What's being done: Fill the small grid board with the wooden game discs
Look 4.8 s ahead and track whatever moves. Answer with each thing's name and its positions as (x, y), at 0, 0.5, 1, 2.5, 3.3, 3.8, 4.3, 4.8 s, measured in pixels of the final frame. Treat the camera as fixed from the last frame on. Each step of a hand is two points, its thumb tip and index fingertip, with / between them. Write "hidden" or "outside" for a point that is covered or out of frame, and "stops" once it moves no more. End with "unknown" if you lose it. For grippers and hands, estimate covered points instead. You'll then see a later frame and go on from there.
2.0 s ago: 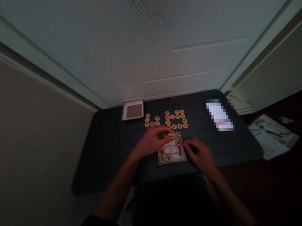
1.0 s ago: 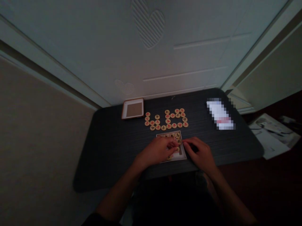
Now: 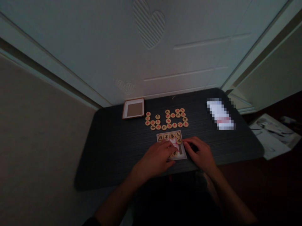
left hand: (174, 163)/(178, 152) (174, 163)/(179, 153) (174, 163)/(179, 153) (161, 149)/(159, 148) (159, 148)/(161, 147) stops
right hand: (186, 144)/(182, 142) (185, 144)/(182, 142) (185, 144)/(182, 142) (174, 160)/(170, 157) (179, 119)/(177, 117) (178, 119)/(177, 117) (177, 119)/(177, 119) (177, 118)/(175, 115)

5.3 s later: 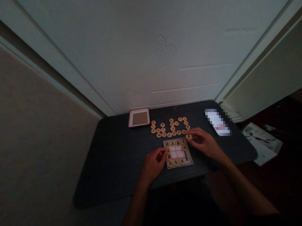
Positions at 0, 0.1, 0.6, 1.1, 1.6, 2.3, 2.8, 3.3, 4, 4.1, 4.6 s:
round wooden game disc: (189, 136) (188, 139) (193, 141) (191, 144) (186, 151) (185, 153) (186, 154) stops
right hand: (189, 141)/(186, 134) (188, 142)/(185, 136) (191, 143)/(192, 141) (191, 143)/(190, 141) (187, 152)/(184, 150) (186, 154)/(184, 153) (186, 154)/(182, 153) (187, 157)/(184, 151) (188, 154)/(184, 150) (188, 155)/(183, 149) (189, 158)/(182, 151)

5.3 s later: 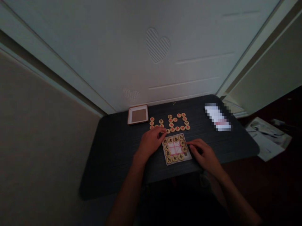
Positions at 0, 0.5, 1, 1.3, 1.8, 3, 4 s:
round wooden game disc: (168, 131) (167, 131) (172, 131) (181, 148) (185, 152) (186, 156) (186, 156)
left hand: (164, 135)/(166, 133) (168, 133)/(168, 131) (174, 135)/(174, 127) (185, 152)/(186, 147) (187, 153)/(189, 153) (181, 162)/(180, 156) (165, 149)/(167, 145)
right hand: (191, 147)/(186, 145) (194, 145)/(189, 144) (194, 145)/(189, 144) (193, 145)/(188, 144) (193, 146)/(188, 144) (189, 154)/(183, 150) (180, 141)/(183, 136)

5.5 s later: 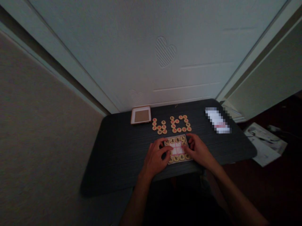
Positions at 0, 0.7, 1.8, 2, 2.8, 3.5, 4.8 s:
right hand: (185, 146)/(186, 136) (185, 154)/(186, 136) (183, 144)/(186, 132) (184, 144)/(186, 132) (182, 153)/(186, 134) (185, 151)/(186, 135) (188, 153)/(186, 136)

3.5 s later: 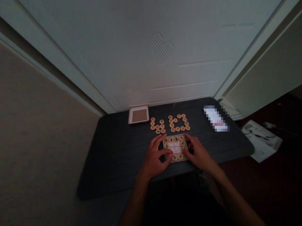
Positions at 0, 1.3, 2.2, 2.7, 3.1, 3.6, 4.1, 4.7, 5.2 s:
round wooden game disc: (158, 131) (158, 131) (158, 131) (158, 131) (158, 131) (158, 131) (158, 131) (156, 135) (167, 142)
left hand: (170, 156)/(173, 155) (168, 153)/(172, 152) (162, 146)/(165, 145) (163, 146)/(166, 145) (161, 144)/(163, 143) (157, 136)/(159, 132) (156, 138)/(157, 134) (157, 138)/(158, 136) (168, 144)/(165, 142)
right hand: (183, 151)/(185, 135) (186, 153)/(184, 135) (187, 144)/(184, 139) (188, 143)/(184, 141) (188, 142)/(185, 139) stops

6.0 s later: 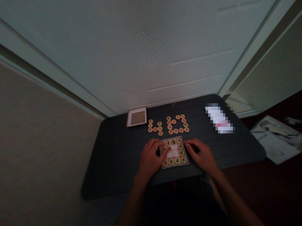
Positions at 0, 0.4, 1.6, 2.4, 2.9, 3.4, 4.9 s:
left hand: (166, 149)/(165, 147) (160, 151)/(160, 150) (160, 153)/(160, 150) (158, 151)/(158, 150) (161, 123)/(159, 121) (159, 124)/(158, 122) (165, 130)/(165, 126)
right hand: (187, 145)/(184, 144) (173, 155)/(172, 152) (169, 153)/(170, 152) (183, 145)/(181, 143) (191, 141)/(188, 140) stops

